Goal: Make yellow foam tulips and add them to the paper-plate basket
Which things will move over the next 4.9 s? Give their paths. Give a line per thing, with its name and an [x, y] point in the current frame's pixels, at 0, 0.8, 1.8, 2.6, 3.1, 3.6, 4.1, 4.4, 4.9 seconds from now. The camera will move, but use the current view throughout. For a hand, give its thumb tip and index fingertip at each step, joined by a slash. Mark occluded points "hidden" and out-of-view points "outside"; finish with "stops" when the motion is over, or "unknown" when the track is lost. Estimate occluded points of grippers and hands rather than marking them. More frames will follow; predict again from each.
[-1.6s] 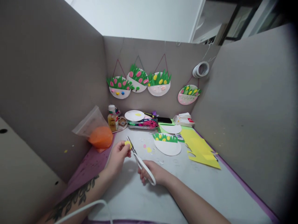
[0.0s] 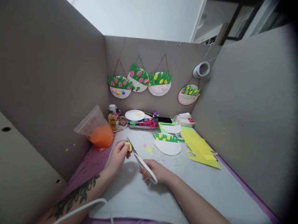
right hand: [146, 177]/[142, 173] [149, 174]/[146, 171] [150, 171]/[147, 169] [148, 175]/[145, 171] [149, 176]/[145, 172] [147, 176]/[144, 171] [147, 174]/[144, 170] [148, 175]/[145, 170] [149, 176]/[145, 171]

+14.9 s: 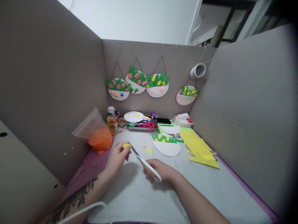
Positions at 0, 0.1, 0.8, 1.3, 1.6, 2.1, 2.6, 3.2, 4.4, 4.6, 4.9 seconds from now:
right hand: [150, 178]/[147, 174] [149, 177]/[146, 174] [151, 177]/[147, 174] [152, 177]/[148, 174] [152, 178]/[148, 174] [152, 177]/[148, 174] [151, 174]/[149, 173] [147, 177]/[144, 172] [145, 176]/[143, 172] [146, 174]/[143, 169] [145, 172]/[143, 169]

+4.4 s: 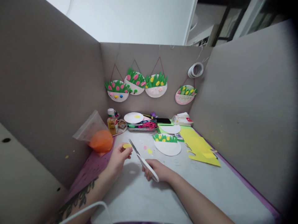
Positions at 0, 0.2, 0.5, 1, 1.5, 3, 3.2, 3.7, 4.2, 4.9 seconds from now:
white-handled scissors: [142, 160] [143, 158] [143, 158] [148, 153] [149, 152] [180, 137] stops
small yellow foam piece: [127, 146] [128, 147] [131, 149] [140, 160] [142, 161] [140, 157] [141, 159] [142, 161] [139, 158] [143, 160]
left hand: [132, 147]/[131, 149] [133, 148]/[132, 150] [135, 150]/[133, 154] [143, 162]/[140, 166] [141, 158]/[139, 161] [138, 155]/[138, 159] [138, 156]/[139, 161] [140, 158]/[141, 163] [137, 155]/[137, 160] [141, 159]/[142, 162]
right hand: [147, 177]/[144, 172] [147, 174]/[144, 170] [147, 173]/[144, 169] [142, 164]/[145, 160] [144, 163]/[146, 159] [146, 155]/[143, 154] [142, 158]/[140, 160] [142, 160]/[142, 159] [146, 160]/[145, 155] [144, 158]/[144, 163]

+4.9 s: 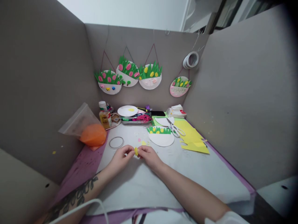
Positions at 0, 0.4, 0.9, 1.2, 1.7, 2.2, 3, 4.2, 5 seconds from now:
right hand: [137, 150]/[137, 155] [137, 152]/[139, 158] [135, 153]/[136, 158] [134, 157]/[137, 161] [135, 154]/[135, 159] [138, 153]/[138, 155] stops

